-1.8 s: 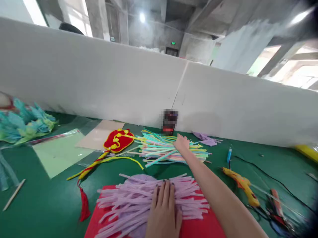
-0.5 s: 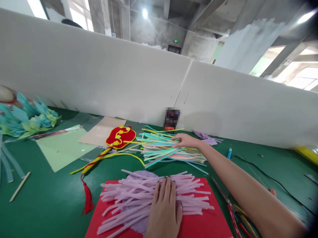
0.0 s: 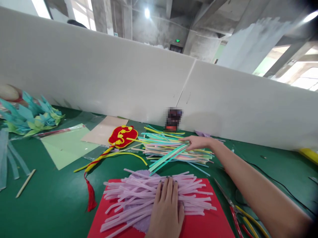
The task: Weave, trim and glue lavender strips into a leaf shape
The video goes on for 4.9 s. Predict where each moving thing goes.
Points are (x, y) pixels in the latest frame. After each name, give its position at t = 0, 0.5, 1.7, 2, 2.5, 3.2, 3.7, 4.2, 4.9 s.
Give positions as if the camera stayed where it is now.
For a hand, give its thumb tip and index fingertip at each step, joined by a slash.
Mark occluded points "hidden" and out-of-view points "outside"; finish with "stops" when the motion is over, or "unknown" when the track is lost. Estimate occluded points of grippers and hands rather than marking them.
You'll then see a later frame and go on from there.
lavender pipe cleaner: hidden (163, 156) (162, 160) (162, 160) (161, 167) (169, 173) (178, 168) (167, 172) hidden
left hand: (182, 202)/(178, 182) (182, 203)/(178, 182) (182, 202)/(178, 182) (181, 202)/(178, 183) (182, 203)/(177, 183) (175, 195)/(170, 177) (176, 196)/(173, 179) (182, 203)/(184, 182) (181, 201)/(179, 182)
right hand: (187, 150)/(177, 142) (187, 148)/(183, 144) (167, 141)/(167, 142) (170, 142)/(169, 141) (169, 166)/(167, 166) (178, 168)/(173, 168) (192, 149)/(189, 148) (187, 166)/(184, 165) (180, 149)/(177, 146)

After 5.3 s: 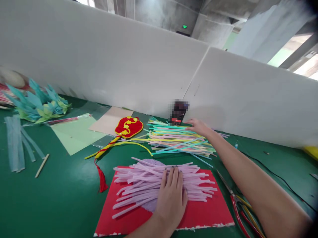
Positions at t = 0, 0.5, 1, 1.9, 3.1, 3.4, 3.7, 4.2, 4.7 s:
right hand: (185, 129)/(184, 125) (180, 136)/(181, 136) (180, 135)/(179, 133) (179, 130)/(178, 131) (183, 153)/(181, 145) (184, 137)/(181, 137) (183, 138)/(183, 127) (186, 141)/(180, 140) (182, 145)/(179, 137)

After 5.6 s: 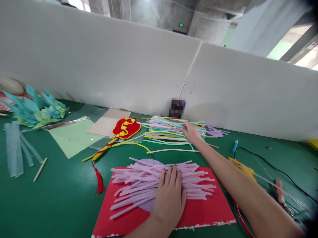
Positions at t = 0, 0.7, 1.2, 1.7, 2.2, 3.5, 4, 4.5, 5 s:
yellow pipe cleaner: (127, 143) (127, 143) (127, 143) (127, 143) (127, 143) (124, 142) (124, 138) (127, 136) (124, 138)
cream pipe cleaner: (172, 150) (172, 150) (172, 150) (172, 150) (168, 138) hidden hidden hidden hidden
right hand: (181, 128)/(180, 126) (180, 133)/(173, 128) (178, 129)/(175, 126) (173, 150)/(171, 143) (174, 139)/(173, 141) (146, 137)/(147, 147) (140, 128)/(138, 131) (140, 130)/(141, 131) (137, 135)/(138, 135)

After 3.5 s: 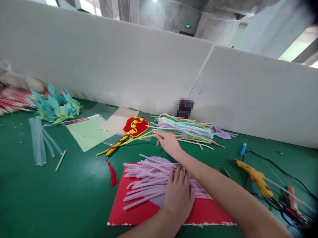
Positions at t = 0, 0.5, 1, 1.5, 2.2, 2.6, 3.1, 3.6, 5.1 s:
left hand: (193, 185)/(189, 172) (194, 186)/(191, 171) (195, 186)/(194, 168) (197, 188)/(197, 170) (197, 193)/(198, 174) (199, 194)/(197, 174) (200, 194)/(198, 174) (199, 193)/(198, 175) (194, 188)/(192, 174)
right hand: (156, 135)/(157, 145) (151, 126)/(148, 129) (149, 128)/(150, 130) (147, 133)/(147, 132) (142, 142)/(142, 139) (146, 141)/(145, 135) (147, 139)/(149, 139) (157, 139)/(156, 139) (174, 153)/(172, 151)

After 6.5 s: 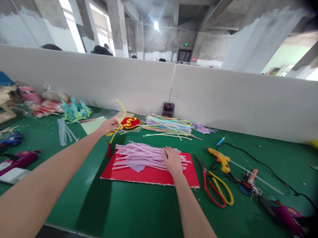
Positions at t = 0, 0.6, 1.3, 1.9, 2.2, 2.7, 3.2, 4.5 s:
yellow pipe cleaner: (121, 121) (149, 131) (170, 150) (167, 152) (163, 157) (162, 163) (164, 160) (170, 172)
left hand: (118, 125)/(118, 125) (154, 135)/(155, 135) (168, 150)/(160, 157) (166, 154)/(162, 160) (165, 158)/(162, 165) (169, 163)/(165, 171) (169, 163)/(164, 172) (172, 177)/(157, 193)
right hand: (164, 152)/(162, 149) (170, 144)/(167, 140) (170, 146)/(161, 144) (176, 144)/(167, 145) (181, 142)/(173, 146) (191, 144)/(189, 151) (196, 144)/(191, 149) (199, 144)/(194, 151)

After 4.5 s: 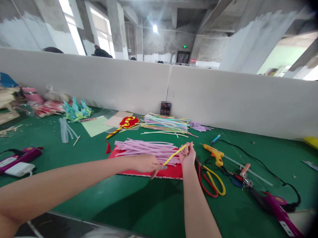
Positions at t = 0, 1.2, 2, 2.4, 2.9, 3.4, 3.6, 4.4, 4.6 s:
yellow pipe cleaner: (164, 164) (185, 137) (187, 136) (187, 136) (188, 135) (166, 116) (167, 117) (170, 115) (169, 114)
left hand: (166, 168)/(152, 183) (163, 144)/(155, 156) (165, 157)/(165, 160) (163, 159)/(165, 161) (162, 141)/(161, 144) (153, 116)/(153, 118) (150, 116)/(150, 118) (154, 115)/(154, 116) (153, 115)/(154, 115)
right hand: (193, 140)/(188, 147) (170, 142)/(167, 144) (180, 140)/(177, 140) (179, 139)/(176, 141) (181, 139)/(179, 137) (178, 138)/(176, 136) (175, 138)/(174, 136) stops

